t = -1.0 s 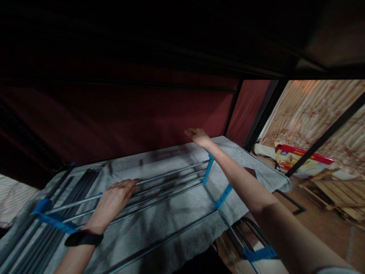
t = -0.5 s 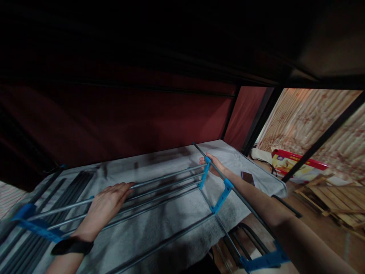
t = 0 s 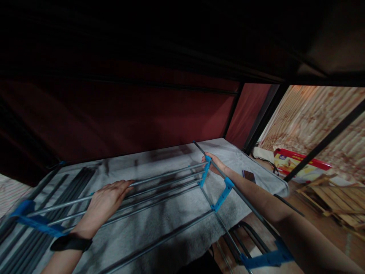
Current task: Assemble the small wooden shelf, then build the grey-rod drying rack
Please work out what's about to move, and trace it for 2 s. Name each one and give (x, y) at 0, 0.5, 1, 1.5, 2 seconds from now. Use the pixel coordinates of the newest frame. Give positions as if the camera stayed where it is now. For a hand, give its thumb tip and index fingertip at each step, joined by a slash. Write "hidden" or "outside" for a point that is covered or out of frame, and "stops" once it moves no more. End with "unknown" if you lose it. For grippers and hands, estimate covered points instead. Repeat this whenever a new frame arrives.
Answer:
grey-rod drying rack with blue brackets: (155, 198) (151, 206) (153, 207) (153, 206) (148, 210)
right hand: (206, 154)/(203, 158) (201, 163)/(201, 162) (203, 166)/(202, 164) stops

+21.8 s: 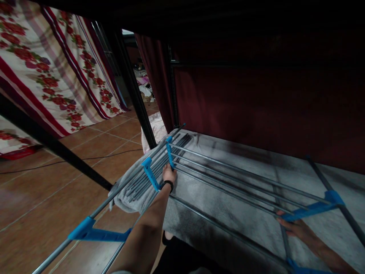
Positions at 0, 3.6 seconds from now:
grey-rod drying rack with blue brackets: (218, 187) (225, 184)
right hand: (280, 219)/(278, 214) outside

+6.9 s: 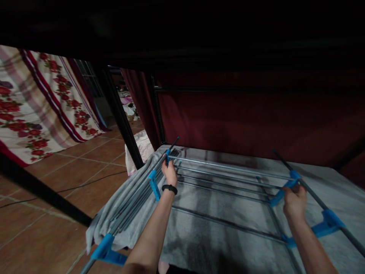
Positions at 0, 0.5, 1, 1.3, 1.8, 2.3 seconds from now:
left hand: (171, 161)/(168, 154) (170, 163)/(166, 154) (177, 185)/(174, 177) (180, 198)/(181, 189) (164, 206)/(158, 204) (164, 200)/(163, 202)

